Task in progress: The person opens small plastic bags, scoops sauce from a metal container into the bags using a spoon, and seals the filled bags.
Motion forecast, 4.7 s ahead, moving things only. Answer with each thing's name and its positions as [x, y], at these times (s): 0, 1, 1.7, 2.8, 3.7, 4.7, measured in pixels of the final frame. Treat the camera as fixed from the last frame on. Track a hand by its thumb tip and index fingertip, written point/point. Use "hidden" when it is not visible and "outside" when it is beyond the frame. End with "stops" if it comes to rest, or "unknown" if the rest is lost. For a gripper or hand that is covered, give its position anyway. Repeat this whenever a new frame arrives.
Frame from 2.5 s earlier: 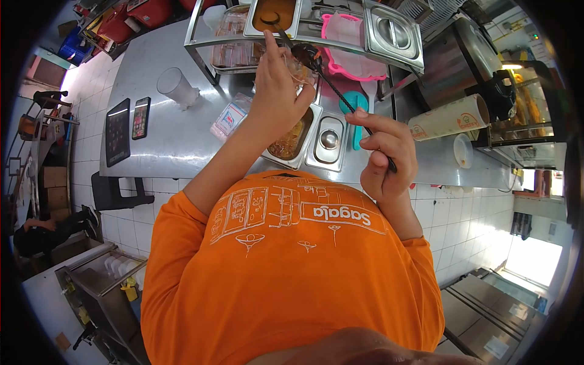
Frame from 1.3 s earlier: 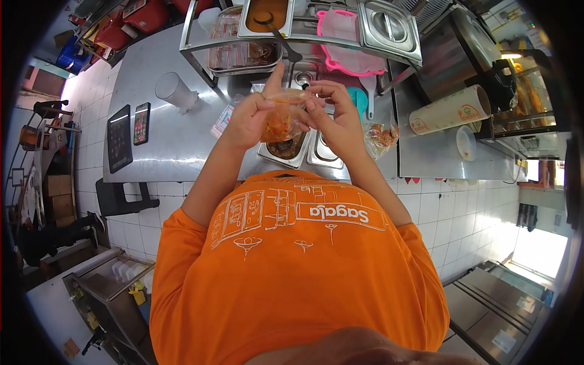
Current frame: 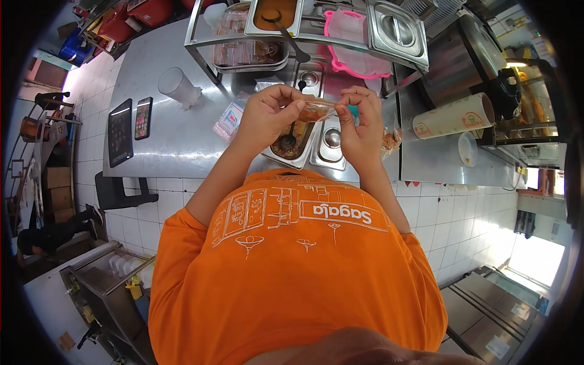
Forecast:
small clear plastic bag: [316, 111] [379, 139] stops
left hand: [301, 104]/[301, 100] [260, 103]/[257, 93] [266, 94]/[263, 92] [311, 128]/[306, 123] [315, 143]/[309, 143] [303, 145]/[296, 148]
right hand: [336, 106]/[341, 104] [374, 143]/[376, 140] [373, 145]/[373, 145] [323, 136]/[323, 136] [320, 143]/[323, 145] [323, 143]/[328, 143]

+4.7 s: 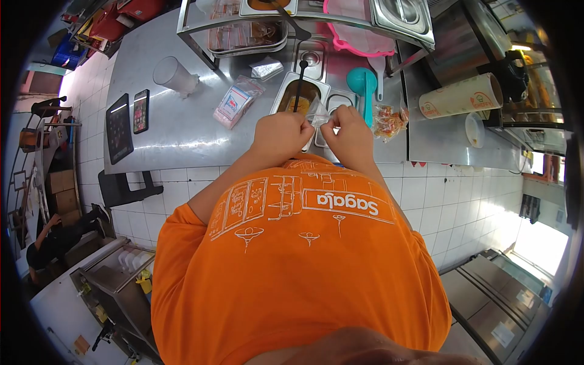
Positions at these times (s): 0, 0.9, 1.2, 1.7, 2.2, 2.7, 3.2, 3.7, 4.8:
black long-handled spoon: [297, 93] [297, 93] [297, 93] [287, 112] [295, 128] [292, 96] [278, 133] [282, 126] [290, 120]
small clear plastic bag: [318, 122] [303, 130] [277, 118] [234, 123] [245, 128] [245, 132] [253, 136] [254, 138] [258, 144]
open steel sauce container: [298, 100] [298, 100] [298, 100] [298, 100] [298, 100] [298, 100] [298, 100] [276, 113] [280, 113]
left hand: [308, 127]/[300, 130] [305, 143]/[308, 109] [286, 129]/[279, 100] [242, 119]/[240, 105] [240, 123]/[247, 109] [260, 132]/[252, 121] [267, 140]/[261, 127] [269, 143]/[267, 129] [273, 149]/[268, 137]
right hand: [329, 124]/[334, 123] [309, 137]/[310, 119] [315, 84]/[320, 76] [296, 115]/[297, 110] [311, 141]/[303, 137] [303, 108]/[298, 101] [303, 144]/[292, 141] [303, 119]/[299, 119] [318, 110]/[313, 117]

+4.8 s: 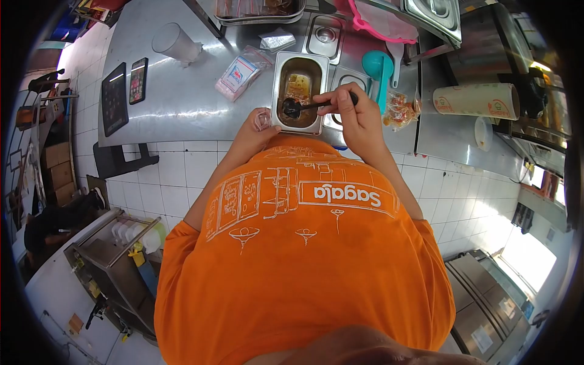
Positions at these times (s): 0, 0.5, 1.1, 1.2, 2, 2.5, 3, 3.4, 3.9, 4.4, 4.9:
black long-handled spoon: [315, 105] [302, 110] [309, 111] [310, 101] [340, 107] [324, 105] [331, 107] [329, 115] [330, 117] [350, 109] [357, 89]
small clear plastic bag: [263, 120] [263, 120] [267, 117] [268, 117] [273, 115] [274, 114] [279, 113] [282, 114] [279, 119] [278, 113] [257, 109]
open steel sauce container: [300, 93] [299, 91] [303, 86] [304, 87] [316, 89] [317, 89] [322, 89] [322, 86] [319, 87] [315, 80] [303, 77]
left hand: [279, 127]/[273, 114] [279, 127]/[274, 114] [282, 124]/[277, 111] [282, 123]/[277, 111] [285, 122]/[280, 109] [286, 120]/[281, 108] [292, 121]/[287, 107] [299, 124]/[293, 110] [297, 127]/[292, 114] [296, 118]/[289, 102] [276, 115]/[263, 102]
right hand: [337, 92]/[329, 98] [312, 102]/[309, 104] [319, 135]/[312, 129] [321, 135]/[314, 127] [356, 116]/[348, 114] [336, 122]/[333, 116] [330, 132]/[330, 123] [331, 134]/[326, 126] [333, 121]/[319, 121] [374, 115]/[353, 112] [405, 100]/[387, 96]

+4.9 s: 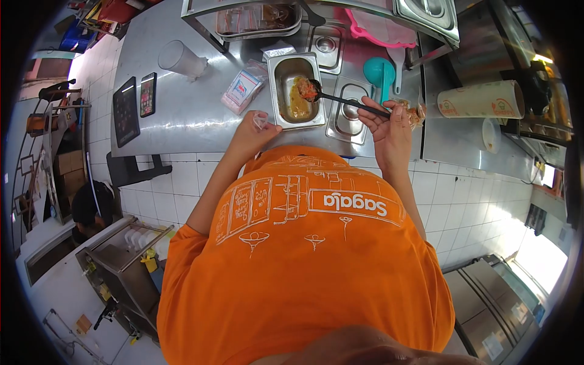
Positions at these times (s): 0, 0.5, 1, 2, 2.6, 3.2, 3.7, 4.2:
black long-handled spoon: [342, 100] [345, 76] [347, 71] [303, 78] [319, 79] [335, 80] [335, 69] [328, 79]
small clear plastic bag: [260, 121] [269, 100] [289, 95] [286, 68] [292, 70] [301, 81] [298, 76] [308, 52]
open steel sauce container: [297, 90] [283, 107] stops
left hand: [278, 128]/[266, 115] [284, 105]/[272, 83] [292, 104]/[290, 77] [307, 69]/[286, 53] [310, 72]/[286, 50] [309, 91]/[296, 62] [310, 86]/[294, 65] [329, 64]/[299, 49]
right hand: [402, 107]/[383, 103] [427, 66]/[407, 70] [411, 29]/[393, 46] [328, 125]/[322, 114] [356, 126]/[355, 116] [413, 60]/[388, 62] [434, 105]/[410, 90] [350, 177]/[368, 146]

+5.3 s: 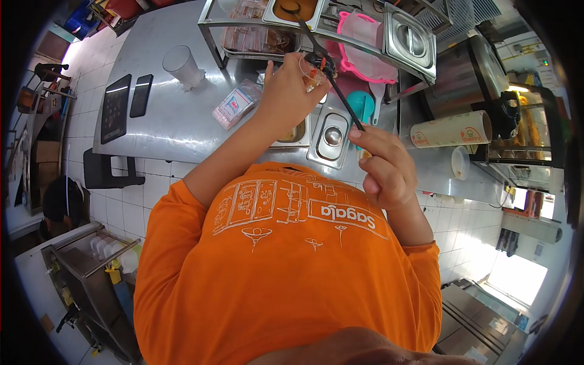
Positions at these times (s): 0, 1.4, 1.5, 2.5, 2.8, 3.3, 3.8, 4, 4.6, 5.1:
black long-handled spoon: [342, 99] [346, 98] [351, 94] [311, 114] [303, 118] stops
small clear plastic bag: [312, 75] [314, 75] [315, 74] [291, 114] [296, 117] [303, 112] [314, 110] [321, 106] [373, 123] [355, 131]
left hand: [329, 87]/[304, 63] [333, 87]/[306, 60] [332, 88]/[307, 62] [270, 103]/[323, 81] [291, 111]/[328, 88] [316, 102]/[317, 99] [310, 94]/[312, 90] [307, 92]/[309, 89] [291, 95]/[291, 82] [337, 122]/[335, 116]
right hand: [354, 188]/[368, 161] [361, 180]/[371, 156] [369, 180]/[377, 154] [318, 102]/[318, 90] [323, 103]/[324, 99] [326, 107]/[331, 102] [337, 107]/[342, 103] [344, 107]/[349, 103] [394, 124]/[393, 123] [380, 128]/[377, 127]

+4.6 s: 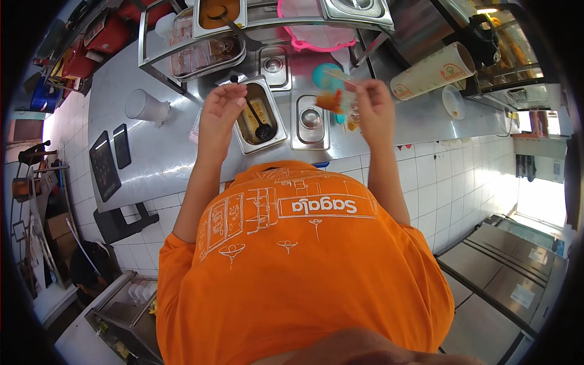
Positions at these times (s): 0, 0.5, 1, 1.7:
small clear plastic bag: [336, 95] [318, 111] [305, 115] [304, 124]
left hand: [240, 100]/[237, 87] [295, 109]/[293, 103] [287, 109]/[286, 108] [292, 119]/[289, 116]
right hand: [359, 88]/[358, 88] [344, 99]/[341, 98] [322, 107]/[322, 105] [302, 123]/[306, 118]

